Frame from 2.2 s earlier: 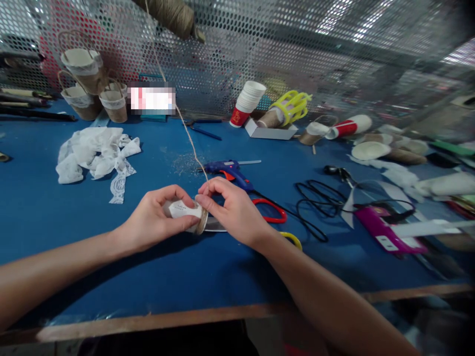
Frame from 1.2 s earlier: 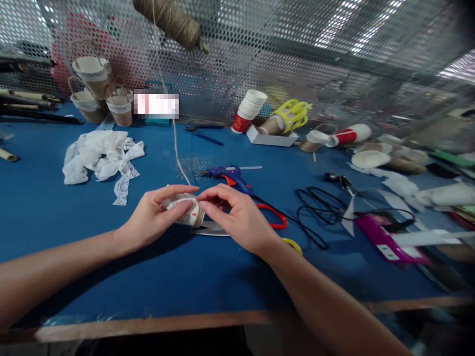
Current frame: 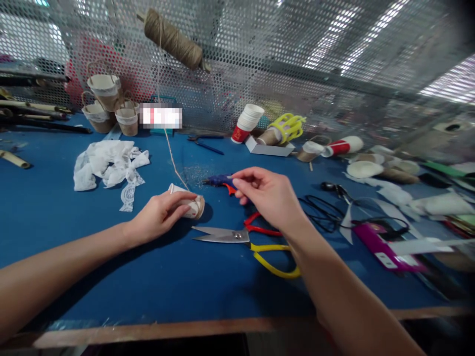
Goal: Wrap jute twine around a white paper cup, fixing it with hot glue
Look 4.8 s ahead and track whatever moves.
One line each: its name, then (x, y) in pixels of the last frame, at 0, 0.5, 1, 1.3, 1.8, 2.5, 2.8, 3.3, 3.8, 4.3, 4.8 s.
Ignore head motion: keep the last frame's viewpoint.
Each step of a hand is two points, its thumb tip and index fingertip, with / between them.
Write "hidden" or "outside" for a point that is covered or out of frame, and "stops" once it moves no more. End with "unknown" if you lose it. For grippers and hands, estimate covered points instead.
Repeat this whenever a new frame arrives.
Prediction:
blue hot glue gun: (224, 181) (230, 183) (262, 174) (250, 206) (246, 208) (245, 210) stops
right hand: (232, 181)/(232, 182) (230, 191)/(240, 195) (244, 191)/(245, 197) (244, 217)/(237, 218) (253, 215)/(236, 220) (247, 211)/(244, 225) (248, 211)/(244, 227) (249, 214)/(245, 229) (248, 215)/(244, 228) (248, 213)/(242, 224) (250, 210)/(240, 223)

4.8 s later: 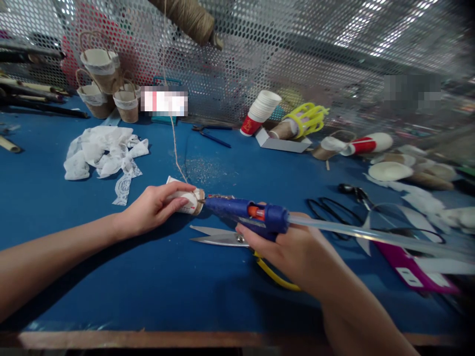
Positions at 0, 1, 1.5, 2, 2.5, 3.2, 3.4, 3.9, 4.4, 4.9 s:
blue hot glue gun: (250, 215) (249, 208) (250, 211) (251, 214) (248, 208) (250, 216) (251, 215) (250, 207) stops
left hand: (185, 200)/(194, 190) (185, 201)/(194, 191) (185, 202)/(195, 192) (185, 202)/(194, 192) (186, 203)/(195, 192) (185, 201)/(194, 190) (185, 202)/(194, 191) (186, 209)/(196, 197) stops
right hand: (257, 214)/(244, 227) (255, 216)/(241, 218) (258, 214)/(246, 226) (255, 215)/(243, 229) (263, 218)/(238, 218) (253, 221)/(244, 231) (255, 218)/(244, 229) (255, 217)/(239, 215) stops

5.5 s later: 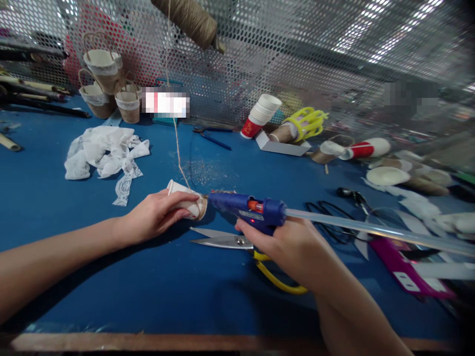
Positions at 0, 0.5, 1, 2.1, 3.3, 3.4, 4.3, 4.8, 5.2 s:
blue hot glue gun: (250, 210) (252, 212) (254, 214) (254, 213) (251, 209) (249, 207) (254, 213) (255, 217) (253, 221)
right hand: (258, 223)/(239, 219) (256, 219)/(245, 222) (262, 222)/(245, 227) (265, 221)/(246, 228) (257, 223)/(238, 218) (252, 220)/(235, 218) (258, 221)/(245, 225) (255, 223)/(254, 239) (255, 226)/(250, 240)

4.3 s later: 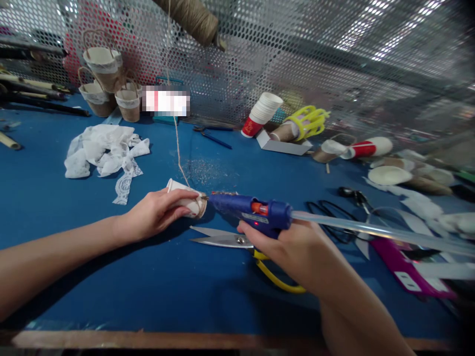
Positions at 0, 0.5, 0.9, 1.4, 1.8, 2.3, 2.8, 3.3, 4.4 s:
white paper cup with twine wrapping: (187, 200) (187, 199) (187, 199) (187, 199) (187, 199) (186, 200) (187, 200) (187, 200) (192, 214)
blue hot glue gun: (254, 212) (255, 216) (254, 220) (254, 220) (253, 220) (255, 212) (253, 206) (246, 197) (241, 177)
jute twine strand: (178, 146) (178, 146) (178, 146) (178, 146) (178, 146) (178, 146) (178, 146) (178, 146) (186, 138)
left hand: (186, 209)/(196, 197) (187, 207)/(196, 195) (186, 207)/(196, 195) (187, 206)/(196, 195) (186, 207)/(196, 195) (186, 207)/(195, 195) (187, 208)/(196, 196) (186, 208)/(196, 197) (189, 233)/(207, 224)
right hand: (259, 220)/(245, 224) (256, 222)/(254, 238) (255, 225)/(250, 239) (256, 228)/(251, 241) (253, 228)/(254, 241) (262, 226)/(243, 228) (246, 215)/(242, 223) (236, 209)/(241, 220) (192, 184)/(185, 191)

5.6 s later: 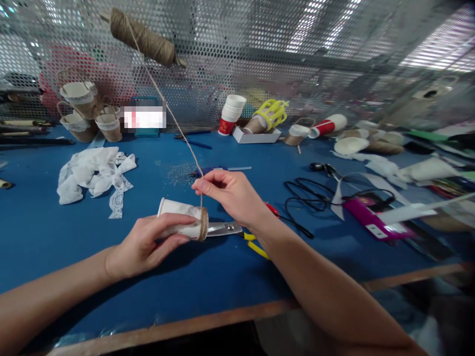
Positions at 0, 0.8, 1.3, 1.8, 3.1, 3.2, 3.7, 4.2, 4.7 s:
white paper cup with twine wrapping: (183, 221) (181, 221) (182, 221) (175, 206) (176, 198) (176, 198) (179, 198) (174, 195) (177, 193)
jute twine strand: (188, 145) (180, 150) (178, 153) (175, 156) (170, 152) stops
left hand: (181, 236)/(192, 221) (183, 244)/(197, 234) (182, 243)/(197, 239) (176, 218)/(183, 205) (179, 188)/(181, 180) (179, 189)/(181, 180) (179, 200)/(184, 184) (174, 183)/(176, 178) (177, 187)/(179, 179)
right hand: (194, 182)/(195, 189) (188, 193)/(190, 199) (186, 198)/(188, 204) (197, 179)/(201, 195) (193, 204)/(199, 203) (193, 205)/(200, 204) (207, 185)/(207, 187) (209, 187)/(207, 191) (202, 193)/(200, 196)

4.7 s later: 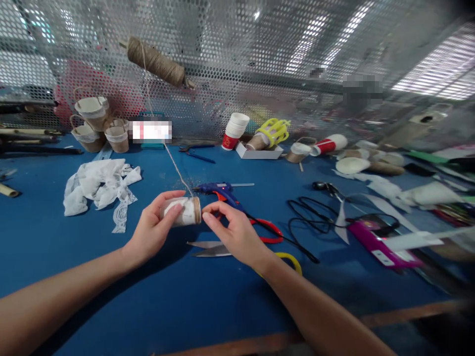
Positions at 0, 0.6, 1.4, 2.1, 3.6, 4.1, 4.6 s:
white paper cup with twine wrapping: (182, 211) (185, 214) (188, 226) (182, 219) (189, 224) stops
jute twine strand: (174, 164) (174, 164) (174, 164) (174, 164) (166, 175) stops
left hand: (182, 205)/(184, 196) (180, 211)/(179, 191) (190, 227)/(194, 219) (185, 221)/(189, 203) (187, 225)/(195, 211) (188, 224)/(195, 213) (188, 227)/(198, 214)
right hand: (207, 213)/(205, 216) (202, 222)/(207, 226) (215, 204)/(208, 205) (230, 188)/(235, 193) (178, 171)/(171, 171) (210, 198)/(198, 192) (225, 203)/(226, 199)

